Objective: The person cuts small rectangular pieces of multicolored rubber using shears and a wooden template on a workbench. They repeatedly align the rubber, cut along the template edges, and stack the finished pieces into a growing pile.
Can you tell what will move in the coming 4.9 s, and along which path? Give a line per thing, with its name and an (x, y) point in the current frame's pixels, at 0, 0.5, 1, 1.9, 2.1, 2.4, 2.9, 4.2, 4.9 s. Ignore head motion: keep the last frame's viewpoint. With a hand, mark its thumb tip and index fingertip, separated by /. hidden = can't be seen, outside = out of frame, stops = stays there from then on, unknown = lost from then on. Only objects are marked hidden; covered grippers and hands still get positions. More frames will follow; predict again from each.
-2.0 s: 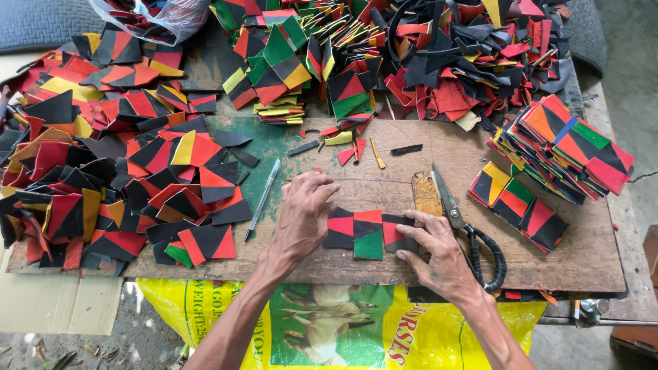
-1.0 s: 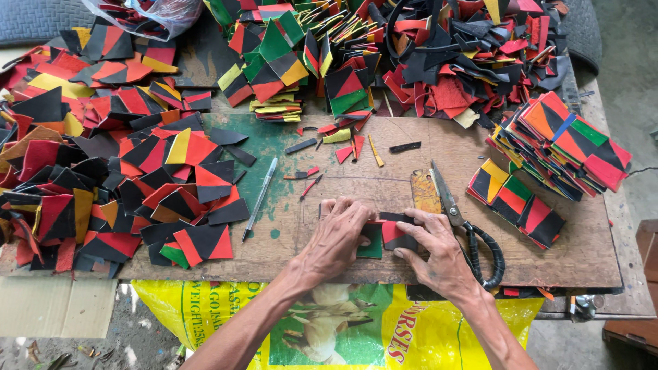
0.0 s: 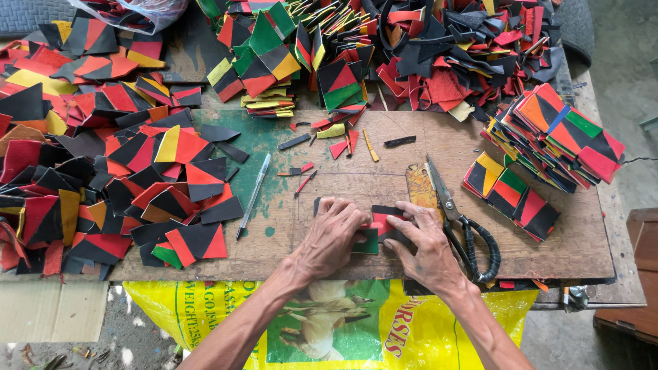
yellow-brown rectangular template: (421, 188) (421, 188) (426, 210) (330, 216) (350, 216) (357, 221) (361, 226) (356, 225) (355, 226)
left hand: (361, 238)/(368, 218) (363, 239)/(360, 218) (415, 189)/(406, 171) (303, 200)/(295, 179) (321, 218)/(313, 190) (328, 222)/(326, 205) (336, 225)/(333, 210) (311, 224)/(304, 202) (309, 224)/(303, 200)
right hand: (390, 245)/(391, 218) (417, 233)/(417, 215) (466, 259)/(485, 235) (442, 242)/(443, 229) (418, 232)/(416, 216) (411, 239)/(411, 216) (411, 238)/(406, 220) (400, 238)/(397, 221) (398, 239)/(393, 220)

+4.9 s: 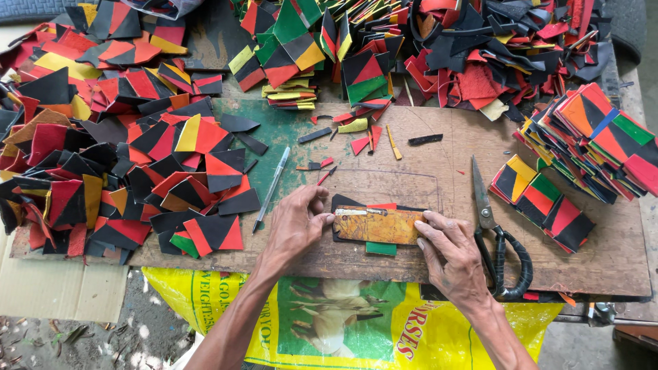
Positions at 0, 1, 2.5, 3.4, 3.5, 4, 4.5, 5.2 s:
yellow-brown rectangular template: (378, 226) (372, 228) (369, 228) (382, 225) (389, 224) (395, 230) stops
left hand: (330, 220)/(324, 195) (320, 209)/(322, 192) (336, 202)/(335, 199) (362, 234)/(370, 216) (366, 238)/(383, 220) (374, 238)/(402, 231) (368, 238)/(401, 230) (366, 242)/(401, 231)
right hand: (423, 242)/(419, 222) (412, 255)/(389, 222) (401, 256)/(369, 227) (399, 260)/(372, 229) (399, 256)/(381, 231) (445, 251)/(446, 216) (432, 253)/(430, 215) (411, 257)/(411, 199)

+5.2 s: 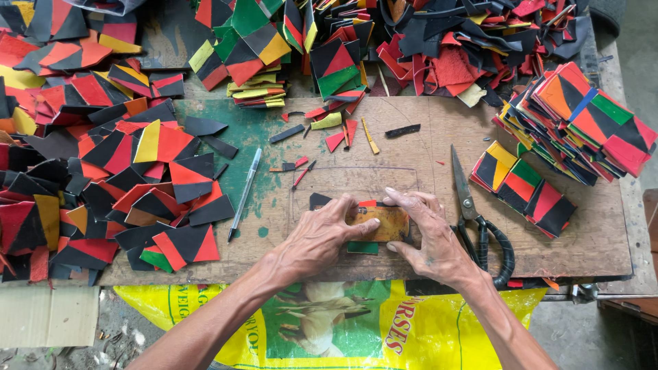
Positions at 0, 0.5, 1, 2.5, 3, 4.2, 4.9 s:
yellow-brown rectangular template: (373, 222) (372, 223) (376, 225) (358, 220) (361, 219) (408, 189) (442, 186)
black, red and green rubber patchwork piece: (363, 247) (363, 247) (363, 247) (363, 247) (363, 247) (359, 220) (359, 221)
left hand: (346, 238)/(381, 225) (346, 237)/(382, 223) (346, 236)/(384, 223) (305, 216)/(312, 201) (327, 209)/(323, 196) (373, 233)/(363, 184) (369, 237)/(371, 190)
right hand: (393, 251)/(388, 191) (394, 250)/(385, 193) (417, 231)/(428, 185) (403, 247)/(375, 214) (402, 244)/(376, 213) (411, 227)/(428, 197) (403, 237)/(403, 220)

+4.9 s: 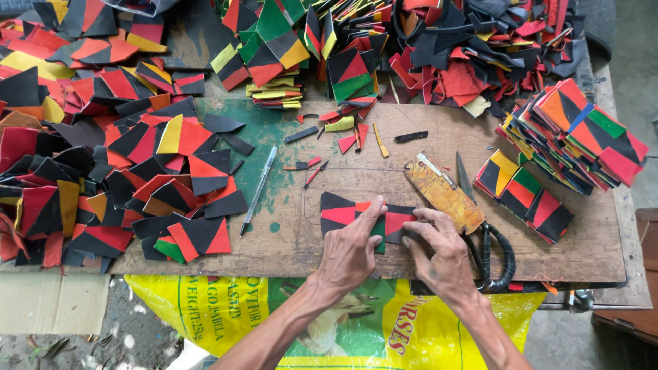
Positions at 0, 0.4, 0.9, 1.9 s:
black, red and green rubber patchwork piece: (368, 222) (370, 221) (367, 221) (394, 221)
clear ballpoint pen: (259, 189) (259, 189) (259, 189) (290, 179)
right hand: (407, 241)/(407, 224) (403, 240)/(400, 222) (407, 245)/(404, 222) (294, 191)/(293, 172)

